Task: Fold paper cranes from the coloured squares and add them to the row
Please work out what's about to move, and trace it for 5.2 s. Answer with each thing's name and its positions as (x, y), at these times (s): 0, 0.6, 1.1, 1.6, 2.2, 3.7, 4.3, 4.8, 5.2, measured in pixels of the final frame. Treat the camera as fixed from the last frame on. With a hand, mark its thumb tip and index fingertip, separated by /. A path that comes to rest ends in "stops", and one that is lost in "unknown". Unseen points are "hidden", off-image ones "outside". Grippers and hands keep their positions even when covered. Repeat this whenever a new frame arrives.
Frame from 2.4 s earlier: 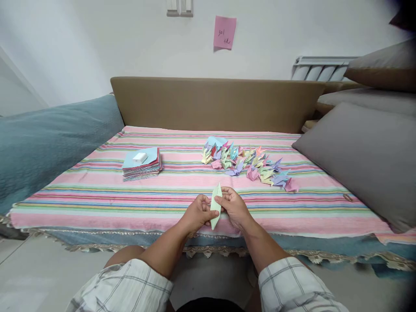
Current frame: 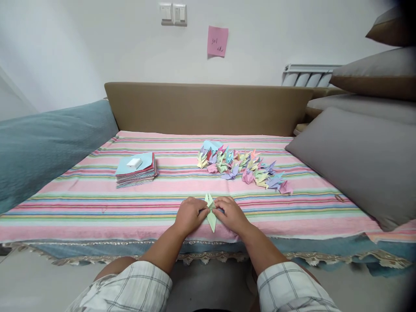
right hand: (214, 210)/(213, 210) (214, 203)/(215, 209) (214, 204)/(215, 208) (215, 204)/(214, 207) (214, 204)/(210, 201) (213, 204)/(208, 199) (210, 210)/(205, 209) (215, 212)/(207, 213) (217, 218)/(207, 213)

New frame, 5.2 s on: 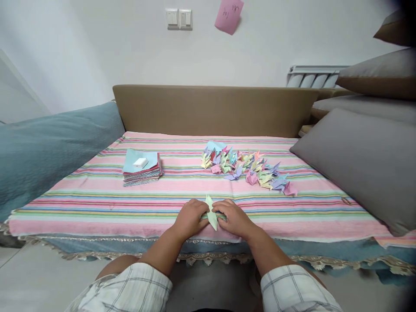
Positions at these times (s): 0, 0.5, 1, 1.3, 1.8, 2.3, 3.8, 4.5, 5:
light green paper crane: (211, 212) (210, 204) (209, 203) stops
left hand: (210, 220)/(211, 214) (210, 211)/(208, 216) (207, 209)/(205, 216) (207, 209)/(206, 208) (207, 210)/(206, 201) (207, 209)/(205, 205) (210, 209)/(208, 201) (211, 204)/(206, 202) (211, 205)/(206, 205)
right hand: (220, 218)/(211, 213) (213, 210)/(213, 212) (213, 207)/(215, 212) (213, 207)/(213, 207) (213, 207)/(212, 204) (214, 204)/(214, 209) (213, 206)/(211, 205) (213, 205)/(215, 201) (213, 207)/(211, 202)

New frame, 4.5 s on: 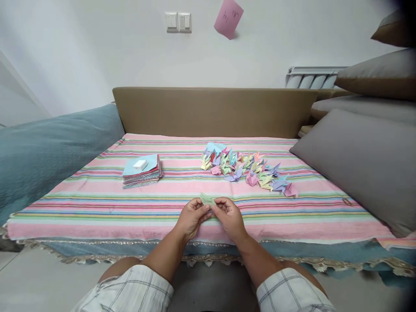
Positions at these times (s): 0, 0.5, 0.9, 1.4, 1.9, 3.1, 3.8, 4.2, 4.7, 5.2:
left hand: (211, 206)/(206, 204) (211, 207)/(207, 207) (214, 212)/(215, 205) (214, 209)/(216, 205) (215, 211)/(210, 208) (213, 211)/(210, 203) (211, 209)/(209, 209) (212, 208)/(208, 210) (217, 213)/(214, 207) (215, 210)/(210, 208)

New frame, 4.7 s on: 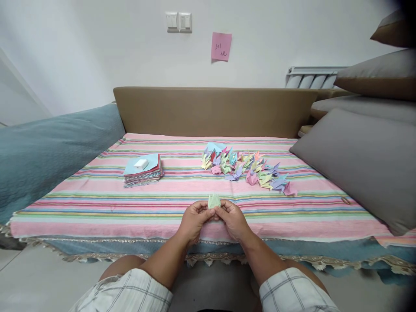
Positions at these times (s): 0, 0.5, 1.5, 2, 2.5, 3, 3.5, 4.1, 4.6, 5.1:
light green paper crane: (214, 202) (212, 203) (213, 209) (214, 216) (214, 218) (211, 213) (210, 211) stops
left hand: (217, 211)/(214, 205) (215, 208)/(210, 206) (215, 212)/(214, 212) (217, 219)/(212, 220) (220, 223)/(216, 219) (216, 214)/(216, 211) (215, 212)/(215, 211) (215, 212)/(214, 211) stops
right hand: (215, 208)/(214, 207) (215, 207)/(216, 207) (217, 210)/(216, 198) (222, 214)/(221, 211) (221, 214)/(220, 215) (219, 214)/(214, 210) (219, 214)/(215, 212) (217, 211)/(216, 211) (218, 211)/(217, 214) (210, 219)/(210, 221)

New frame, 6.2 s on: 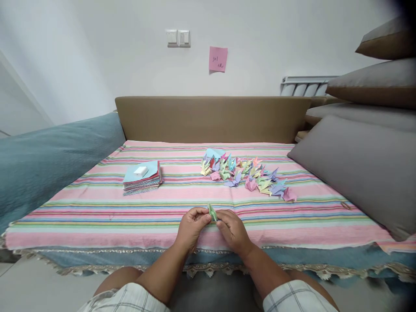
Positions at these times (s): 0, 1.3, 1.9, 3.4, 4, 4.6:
left hand: (212, 215)/(208, 213) (211, 215)/(211, 217) (208, 211)/(202, 213) (213, 209)/(212, 221) (209, 205)/(211, 216) (208, 205)/(208, 209)
right hand: (216, 222)/(207, 215) (219, 211)/(220, 220) (218, 210)/(216, 215) (216, 209)/(214, 218) (219, 206)/(218, 214) (224, 204)/(223, 211)

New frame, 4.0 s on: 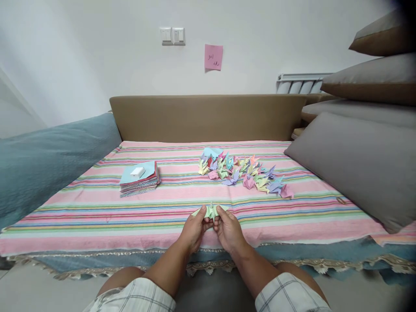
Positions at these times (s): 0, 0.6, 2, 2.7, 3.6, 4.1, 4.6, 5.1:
light green paper crane: (211, 211) (213, 210) (220, 194) (296, 171) (291, 186) stops
left hand: (207, 205)/(209, 216) (206, 205)/(207, 209) (202, 203)/(203, 208) (204, 204)/(203, 210) (202, 203)/(202, 210) (149, 181)/(149, 179) (152, 179)/(146, 176) (150, 178)/(146, 175)
right hand: (217, 206)/(217, 214) (222, 203)/(221, 211) (229, 196)/(227, 196) (300, 173)/(301, 178) (303, 167)/(299, 166) (228, 201)/(226, 201) (217, 205)/(215, 206) (213, 203)/(211, 206)

